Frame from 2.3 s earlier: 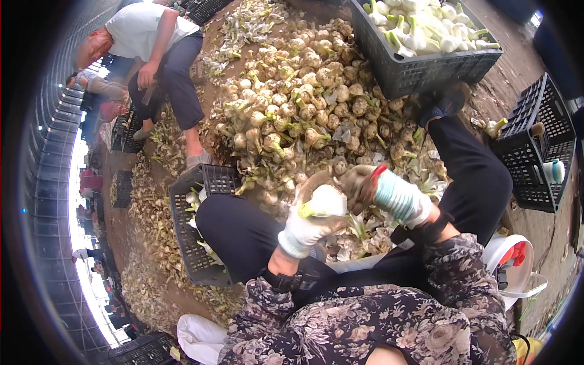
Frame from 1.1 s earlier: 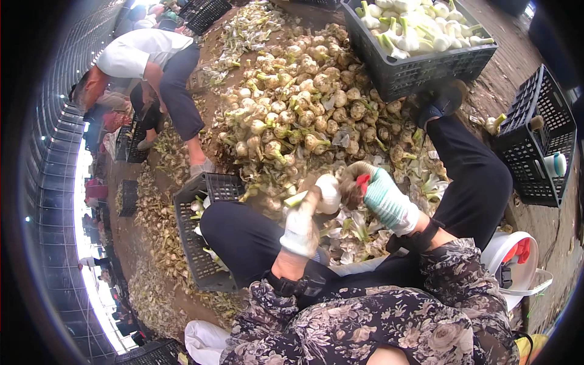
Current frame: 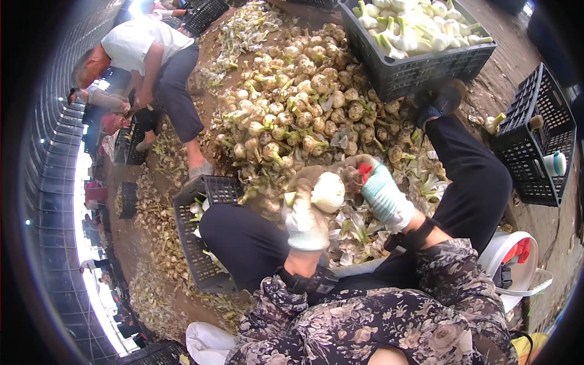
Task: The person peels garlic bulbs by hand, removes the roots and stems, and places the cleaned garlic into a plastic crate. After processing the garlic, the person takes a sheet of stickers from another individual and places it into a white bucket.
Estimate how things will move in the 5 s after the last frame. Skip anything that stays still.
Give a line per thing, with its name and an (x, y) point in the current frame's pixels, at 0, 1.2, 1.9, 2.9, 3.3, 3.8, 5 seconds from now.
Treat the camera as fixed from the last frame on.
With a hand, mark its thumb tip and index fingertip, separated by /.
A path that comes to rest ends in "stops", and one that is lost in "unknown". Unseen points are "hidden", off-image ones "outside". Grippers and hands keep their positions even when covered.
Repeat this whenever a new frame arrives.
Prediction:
garlic bulb: (327, 193) (317, 196) (313, 191) (312, 206) (308, 207) (308, 208) hidden
small red-handled knife: (362, 172) (368, 179) (359, 188) (352, 185) (361, 179) (364, 187) (378, 112)
left hand: (300, 183)/(310, 171) (289, 188)/(298, 176) (282, 186)/(298, 184) (273, 191)/(294, 192) (270, 183)/(292, 193) (270, 180)/(291, 197) (271, 180)/(280, 177)
right hand: (346, 173)/(345, 164) (361, 186)/(351, 175) (345, 189)/(340, 187) (345, 186)/(343, 186) (346, 187)/(340, 185) (347, 203)/(339, 192) (372, 118)/(373, 122)

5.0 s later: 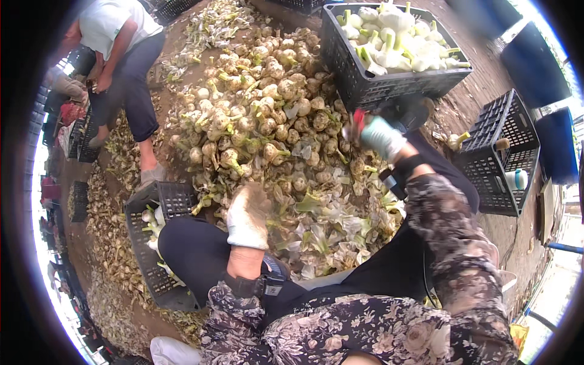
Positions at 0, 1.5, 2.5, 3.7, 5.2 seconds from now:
garlic bulb with long green stem: hidden (323, 210) (313, 193) (308, 220) (303, 221)
small red-handled knife: (357, 123) (361, 198) (350, 199) (340, 201) (357, 192)
left hand: (242, 188)/(251, 185) (337, 226)/(314, 186) (321, 211)/(292, 183) (317, 238)/(302, 194) (315, 240)/(303, 201)
right hand: (350, 129)/(350, 132) (337, 200)/(328, 189) (336, 199)/(327, 192) (322, 207)/(318, 201) (337, 204)/(320, 202)

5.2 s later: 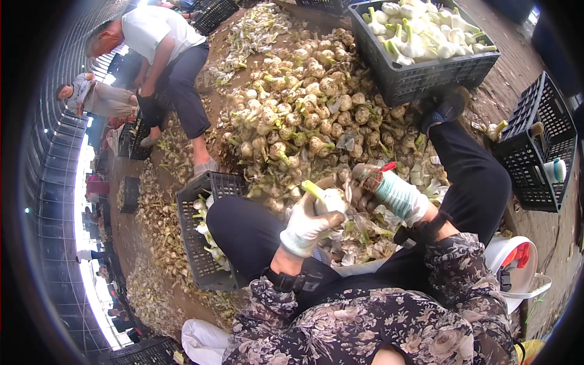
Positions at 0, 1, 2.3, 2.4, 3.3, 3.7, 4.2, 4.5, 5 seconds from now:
garlic bulb with long green stem: (330, 201) (360, 203) (323, 186) (323, 188) (313, 192) (296, 202) (302, 200) stops
small red-handled knife: (380, 173) (381, 175) (320, 77) (288, 74) (157, 100) (181, 69) hidden hidden (533, 293)
sheet of stickers: hidden (91, 170) (91, 170) (91, 170) (113, 142) (118, 135) (577, 208) (523, 309) (516, 277)
left hand: (340, 217)/(332, 184) (372, 217)/(349, 177) (321, 188)/(317, 173) (322, 192)/(314, 175) (318, 194)/(308, 180) (301, 201)/(295, 188) (300, 204)/(303, 184) (302, 197)/(309, 181) (301, 197)/(310, 185)
right hand: (360, 184)/(347, 183) (366, 171)/(358, 174) (297, 79)/(295, 93) (264, 79)/(263, 96) (149, 113)/(151, 107) (171, 87)/(182, 80) unknown

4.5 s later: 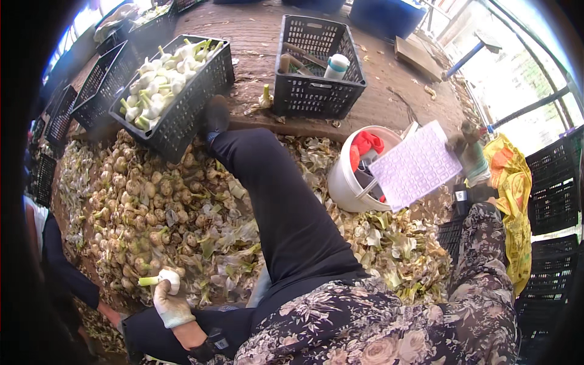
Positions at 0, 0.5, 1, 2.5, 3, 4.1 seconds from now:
garlic bulb with long green stem: (167, 281) (166, 282) (166, 284) (150, 260) (154, 258) (161, 260)
small red-handled knife: (480, 132) (423, 147) (422, 152) (156, 219) (151, 224) (177, 249)
sheet of stickers: (415, 166) (393, 159) (397, 172) hidden hidden hidden
left hand: (167, 283)/(162, 268) (163, 282)/(162, 269) (164, 285)/(161, 270) (154, 270)/(142, 248) (155, 264)/(153, 247) (164, 257)/(146, 254)
right hand: (472, 126)/(453, 132) (417, 149)/(416, 151) (411, 160)/(411, 166) (146, 242)/(155, 244) (139, 241)/(142, 240) (171, 248)/(162, 241)

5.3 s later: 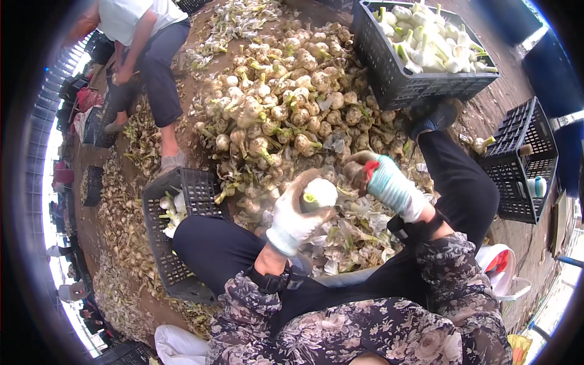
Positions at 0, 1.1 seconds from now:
garlic bulb with long green stem: (319, 194) (301, 184)
small red-handled knife: (368, 172) (343, 203)
left hand: (329, 213)/(317, 174) (285, 175)/(301, 165)
right hand: (351, 171)/(349, 164) (318, 201)/(321, 174)

